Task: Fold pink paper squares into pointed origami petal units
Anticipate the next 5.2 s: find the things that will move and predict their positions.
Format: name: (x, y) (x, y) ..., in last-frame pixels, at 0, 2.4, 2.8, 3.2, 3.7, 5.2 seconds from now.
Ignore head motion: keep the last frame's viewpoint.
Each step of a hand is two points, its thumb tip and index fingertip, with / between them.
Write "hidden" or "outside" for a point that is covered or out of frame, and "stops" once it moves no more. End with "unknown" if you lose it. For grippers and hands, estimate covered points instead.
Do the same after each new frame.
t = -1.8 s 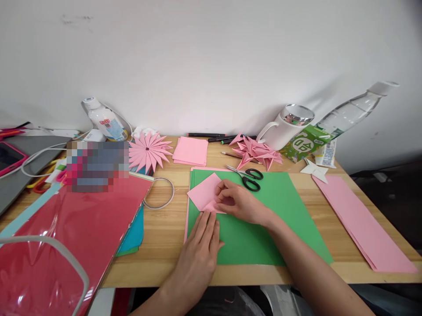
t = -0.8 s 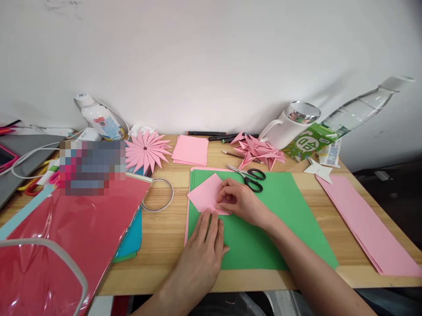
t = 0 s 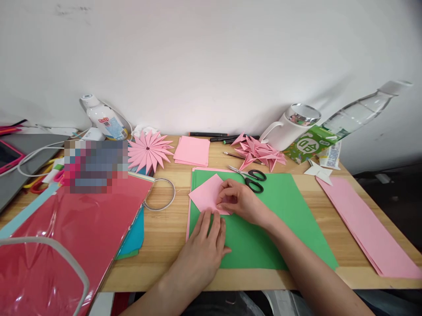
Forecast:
pink origami paper piece: (209, 195) (217, 178) (209, 184) (209, 185) (214, 189) (213, 185)
left hand: (229, 248)/(223, 221) (215, 273)/(220, 250) (201, 194)/(199, 195) (193, 189)/(196, 191) (199, 187)/(204, 189) (208, 193)/(213, 201)
right hand: (220, 206)/(218, 207) (211, 202)/(205, 195) (210, 201)/(204, 198) (219, 206)/(209, 210) (228, 197)/(219, 200) (221, 193)/(221, 192)

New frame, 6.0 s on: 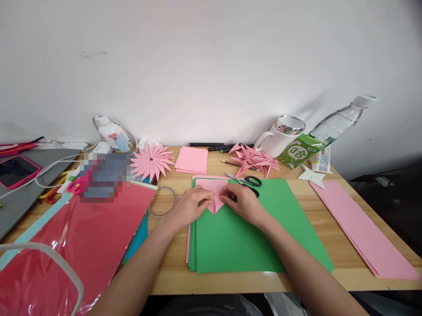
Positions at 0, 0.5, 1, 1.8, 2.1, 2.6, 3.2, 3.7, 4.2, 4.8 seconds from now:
left hand: (209, 201)/(216, 200) (218, 208)/(216, 194) (216, 210)/(212, 197) (215, 210)/(212, 187) (215, 211)/(212, 184) (216, 206)/(215, 208) (218, 209)/(216, 215) (221, 214)/(219, 215) (221, 212)/(216, 215) (217, 213)/(218, 213)
right hand: (224, 198)/(223, 199) (222, 195)/(220, 196) (220, 197)/(218, 196) (221, 197)/(220, 198) (221, 197)/(220, 197) (221, 197)/(220, 197) (220, 199)/(219, 200) (219, 204)/(221, 202) (227, 193)/(229, 194) (233, 187)/(222, 180)

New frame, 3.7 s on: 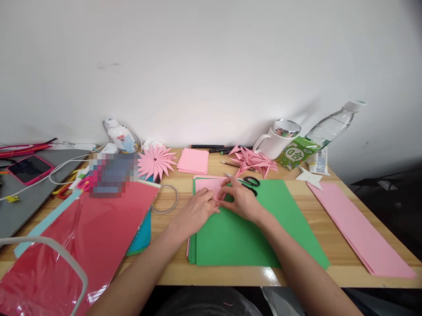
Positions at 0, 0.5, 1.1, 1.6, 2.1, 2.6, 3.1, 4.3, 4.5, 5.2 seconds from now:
left hand: (220, 211)/(218, 212) (220, 209)/(215, 213) (217, 211)/(217, 210) (201, 199)/(209, 203) (207, 202)/(210, 200) (210, 198)/(212, 197) (209, 202)/(210, 206) (212, 204)/(209, 203) (213, 205)/(213, 201) (212, 204)/(213, 204)
right hand: (219, 202)/(220, 200) (227, 192)/(229, 193) (232, 186)/(221, 179) (234, 190)/(219, 185) (237, 194)/(223, 187) (222, 205)/(222, 208) (218, 198)/(218, 199) stops

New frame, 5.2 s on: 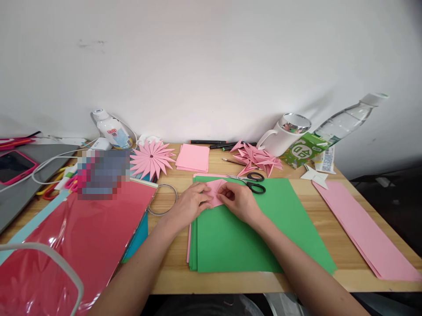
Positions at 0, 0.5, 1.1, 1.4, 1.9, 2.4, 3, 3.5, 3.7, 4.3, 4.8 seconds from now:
right hand: (221, 196)/(220, 197) (220, 196)/(219, 197) (220, 196)/(219, 197) (220, 196)/(219, 197) (220, 196)/(218, 198) (221, 196)/(219, 198) (220, 196)/(219, 197) (217, 207)/(217, 207) (216, 204)/(217, 206) (229, 201)/(229, 203) (233, 194)/(236, 197)

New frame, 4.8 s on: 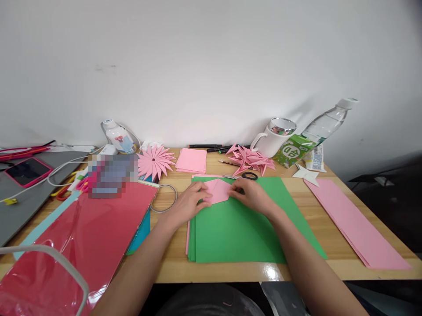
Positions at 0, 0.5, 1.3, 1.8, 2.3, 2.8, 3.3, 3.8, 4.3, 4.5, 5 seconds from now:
left hand: (210, 204)/(213, 201) (201, 197)/(210, 198) (208, 199)/(211, 199) (207, 196)/(212, 200) (209, 202)/(212, 194) (208, 199)/(208, 201) (209, 204)/(207, 201) (208, 198)/(209, 200) (212, 204)/(208, 199) stops
right hand: (229, 191)/(232, 195) (234, 187)/(226, 184) (219, 204)/(222, 205) (215, 195)/(219, 196) stops

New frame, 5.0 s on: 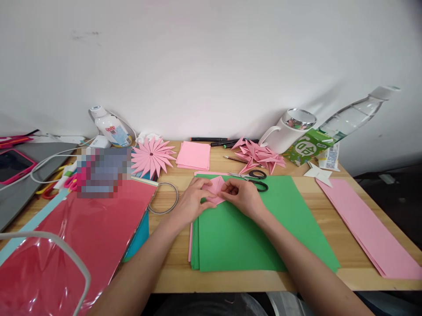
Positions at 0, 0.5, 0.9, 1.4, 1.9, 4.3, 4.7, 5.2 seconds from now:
left hand: (216, 206)/(217, 200) (216, 205)/(217, 199) (214, 203)/(216, 198) (216, 205)/(219, 201) (217, 205)/(218, 200) (217, 209)/(215, 200) (218, 208)/(215, 203) (172, 159)/(173, 147)

